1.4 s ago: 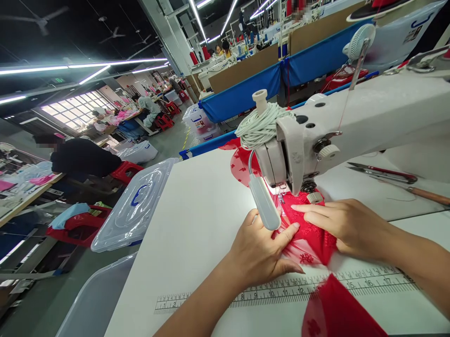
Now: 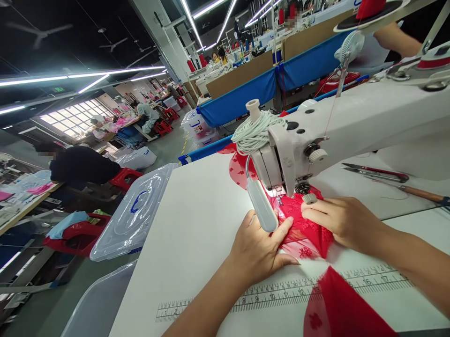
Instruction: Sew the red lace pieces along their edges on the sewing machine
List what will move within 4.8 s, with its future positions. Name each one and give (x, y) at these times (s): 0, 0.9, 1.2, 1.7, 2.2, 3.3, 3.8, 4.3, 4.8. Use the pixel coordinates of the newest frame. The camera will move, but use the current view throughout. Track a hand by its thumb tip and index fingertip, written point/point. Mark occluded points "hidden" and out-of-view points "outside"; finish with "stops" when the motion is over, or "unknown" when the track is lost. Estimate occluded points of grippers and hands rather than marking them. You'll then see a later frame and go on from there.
left hand: (306, 267)/(290, 219) (309, 261)/(289, 226) (309, 260)/(285, 220) (312, 267)/(289, 220) (310, 267)/(290, 219) (308, 264)/(289, 221) (312, 270)/(292, 223) (310, 268)/(293, 223) (305, 257)/(291, 224)

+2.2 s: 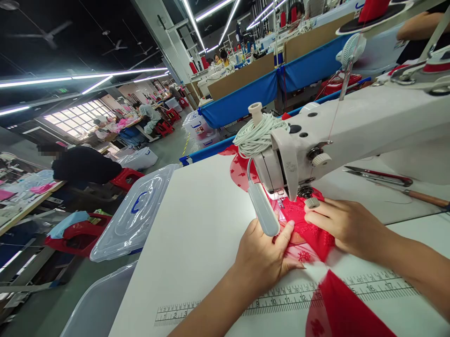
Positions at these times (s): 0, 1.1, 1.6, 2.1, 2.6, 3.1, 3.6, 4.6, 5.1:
red lace piece: (305, 229) (304, 226) (302, 224) (304, 224) (303, 224) (301, 222) (305, 207) (297, 210) (296, 210)
left hand: (312, 272)/(292, 222) (311, 269)/(291, 225) (314, 275)/(294, 226) (313, 273)/(295, 227) (308, 261)/(293, 228) (278, 232)/(293, 229) (294, 213)/(274, 226) (294, 228)/(276, 225) (287, 218)/(277, 227)
right hand: (333, 220)/(315, 228) (335, 219)/(318, 229) (336, 212)/(315, 221) (334, 216)/(308, 220) (336, 223)/(309, 223) (331, 228)/(309, 224) (338, 194)/(328, 196) (321, 207)/(306, 205) (321, 209)/(309, 209)

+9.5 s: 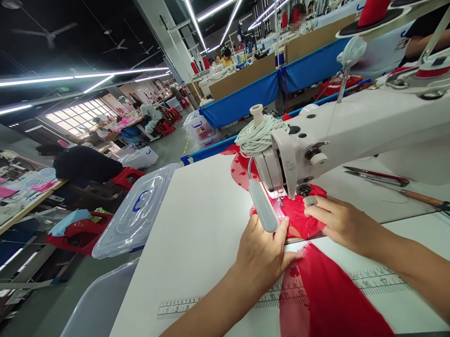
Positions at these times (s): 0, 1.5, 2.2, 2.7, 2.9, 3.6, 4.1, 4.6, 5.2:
red lace piece: (298, 213) (297, 215) (296, 214) (294, 211) (294, 210) (292, 205) (291, 202) (286, 201) (283, 201)
red lace piece: (325, 296) (325, 296) (325, 296) (325, 296) (325, 296) (328, 293) (325, 289) (323, 286) (322, 286)
left hand: (304, 250)/(286, 220) (322, 271)/(297, 231) (330, 283)/(296, 226) (317, 263)/(290, 218) (321, 265)/(289, 218) (333, 279)/(293, 222) (320, 262)/(288, 214) stops
right hand: (328, 218)/(313, 225) (320, 220)/(314, 230) (323, 219)/(318, 230) (319, 214)/(312, 222) (319, 213)/(309, 220) (313, 225)/(301, 229) (309, 218)/(296, 220) (310, 224)/(291, 221) (309, 219)/(293, 220)

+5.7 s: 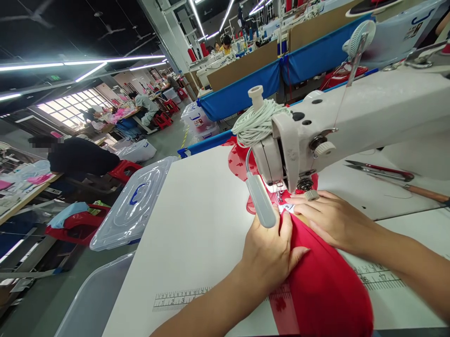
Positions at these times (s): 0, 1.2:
red lace piece: (278, 194) (246, 179)
red lace piece: (318, 279) (286, 226)
left hand: (313, 249)/(289, 215) (259, 186)/(255, 170)
right hand: (308, 212)/(295, 216) (315, 201)/(291, 199)

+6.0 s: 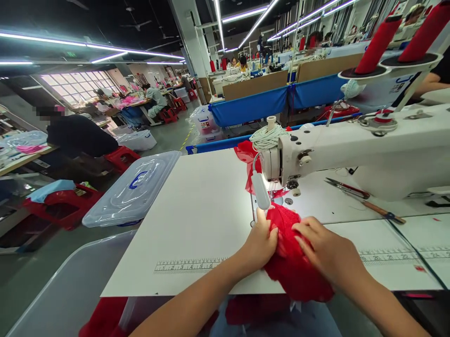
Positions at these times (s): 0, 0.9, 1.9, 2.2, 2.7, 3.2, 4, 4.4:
red lace piece: (294, 255) (288, 250) (291, 249) (291, 249) (292, 249) (293, 248) (295, 245) (293, 244)
left hand: (276, 230)/(277, 222) (263, 209)/(269, 213) (281, 226)/(276, 211) (281, 225)/(276, 210) (283, 226)/(276, 209) (289, 237)/(276, 223) (293, 244)/(281, 215) (288, 236)/(279, 209)
right hand: (304, 230)/(297, 232) (298, 225)/(285, 225) (296, 220)/(283, 217) (296, 219)/(281, 215) (296, 218)/(280, 214) (293, 222)/(279, 216) (299, 223)/(291, 228) (299, 217)/(291, 224)

